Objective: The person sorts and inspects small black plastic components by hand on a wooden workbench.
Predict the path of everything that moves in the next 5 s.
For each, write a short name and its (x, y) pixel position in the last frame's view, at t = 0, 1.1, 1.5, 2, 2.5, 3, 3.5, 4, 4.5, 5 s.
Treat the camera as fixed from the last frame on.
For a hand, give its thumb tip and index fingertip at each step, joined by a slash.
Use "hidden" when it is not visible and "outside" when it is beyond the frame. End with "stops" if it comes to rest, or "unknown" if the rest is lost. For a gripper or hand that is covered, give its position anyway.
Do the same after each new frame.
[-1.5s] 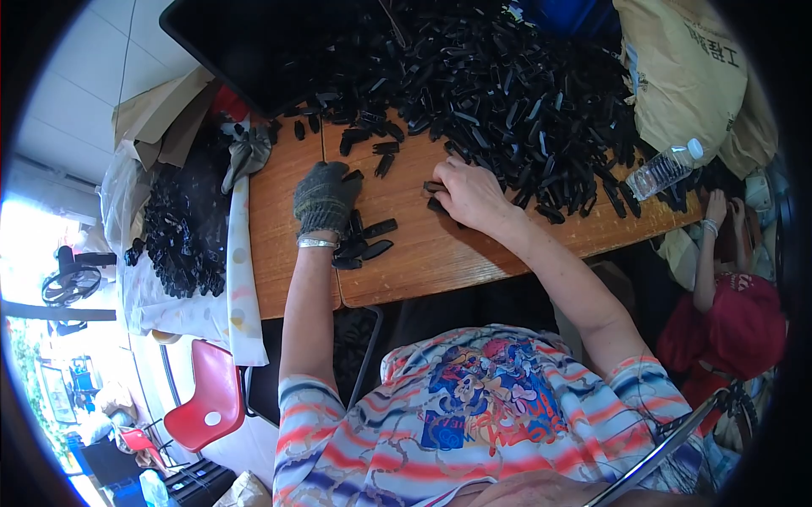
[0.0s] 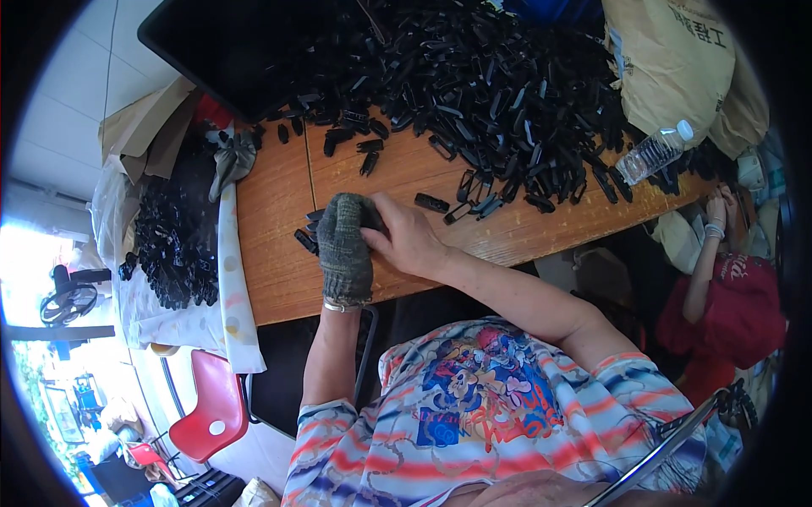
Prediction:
black plastic shell: (369, 164) (369, 157) (387, 162) (407, 181) (385, 183) (401, 179) (401, 191) (414, 215) (399, 217) (382, 220)
black plastic oval frame: (431, 203) (456, 189) (439, 179) (428, 164) (410, 188) (417, 177) (411, 194) (416, 220) hidden hidden
black plastic oval frame: hidden hidden hidden hidden hidden hidden hidden (456, 191) (456, 191) (431, 198)
left hand: (360, 207)/(375, 213) (373, 162)/(363, 155) (388, 172)/(388, 167) (406, 199)/(406, 179) (388, 194)/(392, 184) (393, 191)/(397, 178) (392, 198)/(388, 178) (334, 176)/(331, 183) (410, 108)/(390, 106) (365, 114)/(374, 119)
right hand: (360, 233)/(365, 205) (470, 190)/(460, 187) (444, 187)/(454, 179) (414, 163)/(420, 161) (414, 192)/(418, 182) (418, 191)/(420, 177) (407, 205)/(408, 189) (404, 231)/(397, 193) (416, 229)/(415, 208) (437, 204)/(442, 195)

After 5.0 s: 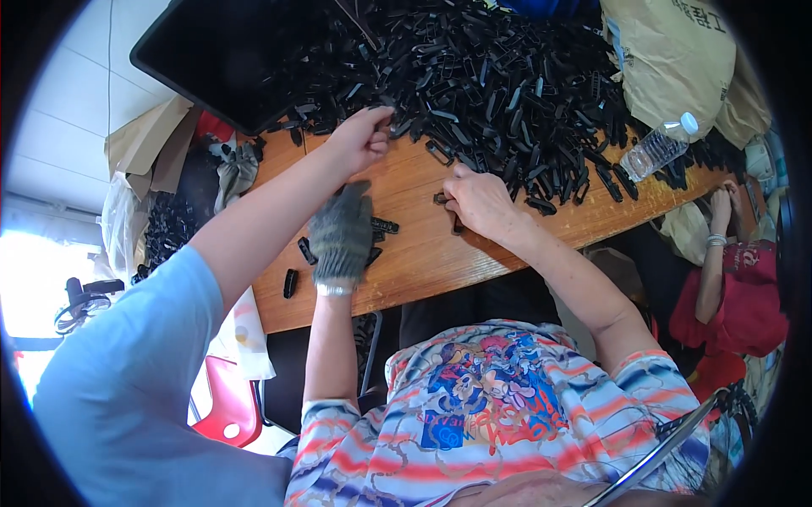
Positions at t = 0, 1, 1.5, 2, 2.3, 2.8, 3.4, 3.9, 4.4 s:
black plastic oval frame: (443, 198) (413, 166) (415, 177) (420, 207) (413, 206) hidden hidden hidden hidden
black plastic shell: hidden (395, 164) (407, 175) (414, 205) (407, 205) stops
black plastic oval frame: (439, 152) (439, 152) (439, 152) (439, 152) (439, 152) (431, 145) (418, 175) (405, 152) (389, 173)
black plastic shell: hidden (354, 134) (354, 134) (354, 134) (354, 134) (356, 141) (358, 149) (373, 153) (383, 169)
left hand: (378, 114)/(388, 119) (392, 179)/(390, 161) (406, 188)/(401, 166) (401, 199)/(414, 202) (404, 209)/(403, 201) (355, 140)/(352, 130) (355, 153)/(351, 144) (378, 165)/(381, 157) (393, 184)/(391, 166)
right hand: (450, 204)/(455, 196) (413, 178)/(413, 157) (413, 188)/(414, 169) (403, 229)/(409, 203) (399, 228)/(402, 201) (446, 165)/(444, 154) (420, 187)/(421, 172) (410, 151)/(418, 147) (404, 182)/(407, 167)

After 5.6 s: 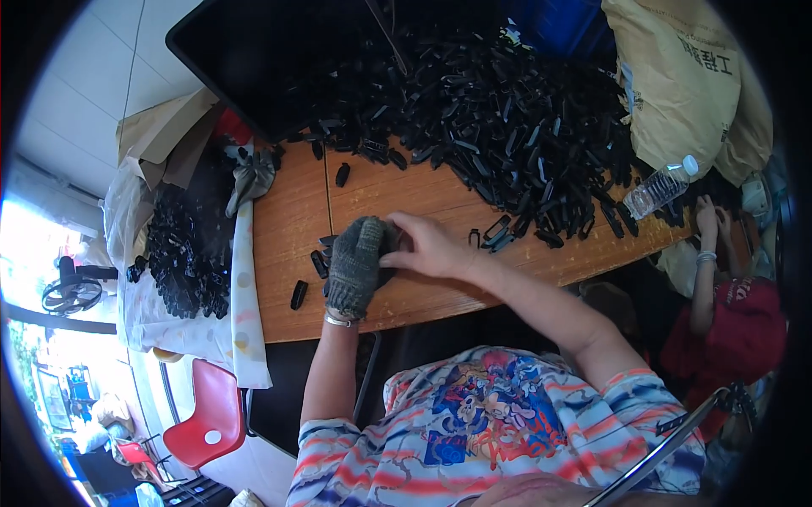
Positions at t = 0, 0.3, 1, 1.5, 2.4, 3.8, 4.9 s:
black plastic shell: (343, 175) (343, 175) (367, 189) (367, 188) (389, 191) (382, 231) hidden
black plastic oval frame: hidden hidden (405, 166) (416, 202) (406, 190) (388, 234) hidden
black plastic oval frame: hidden hidden hidden hidden hidden (425, 189) (429, 211)
left hand: (394, 244)/(387, 234) (366, 221)/(364, 216) (353, 195)/(358, 188) (365, 194)/(357, 187) (385, 200)/(390, 189) (388, 233)/(381, 226) (371, 171)/(364, 161)
right hand: (385, 254)/(383, 229) (424, 169)/(418, 163) (409, 179)/(405, 172) (421, 205)/(424, 193) (405, 201)/(407, 188) (376, 252)/(379, 229) (435, 216)/(438, 208)

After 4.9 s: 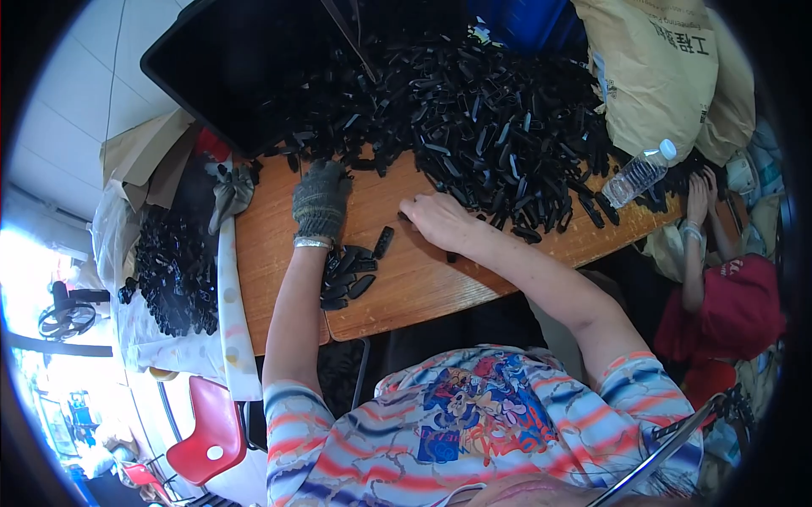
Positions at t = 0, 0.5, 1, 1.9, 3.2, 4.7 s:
black plastic oval frame: (405, 215) (381, 187) (392, 191) (382, 205) hidden hidden
black plastic shell: (345, 169) (370, 186) (381, 190) (376, 203) hidden hidden
black plastic shell: hidden hidden hidden hidden (367, 166) (393, 181)
black plastic oval frame: hidden hidden hidden hidden (383, 165) (410, 182)
left hand: (347, 180)/(339, 170) (379, 199)/(371, 185) (383, 199)/(379, 183) (381, 212)/(375, 193) (362, 172)/(358, 160) (391, 192)/(389, 178)
right hand: (413, 219)/(415, 212) (379, 194)/(378, 176) (387, 199)/(385, 181) (388, 216)/(383, 196) (399, 165)/(397, 155) (409, 189)/(415, 175)

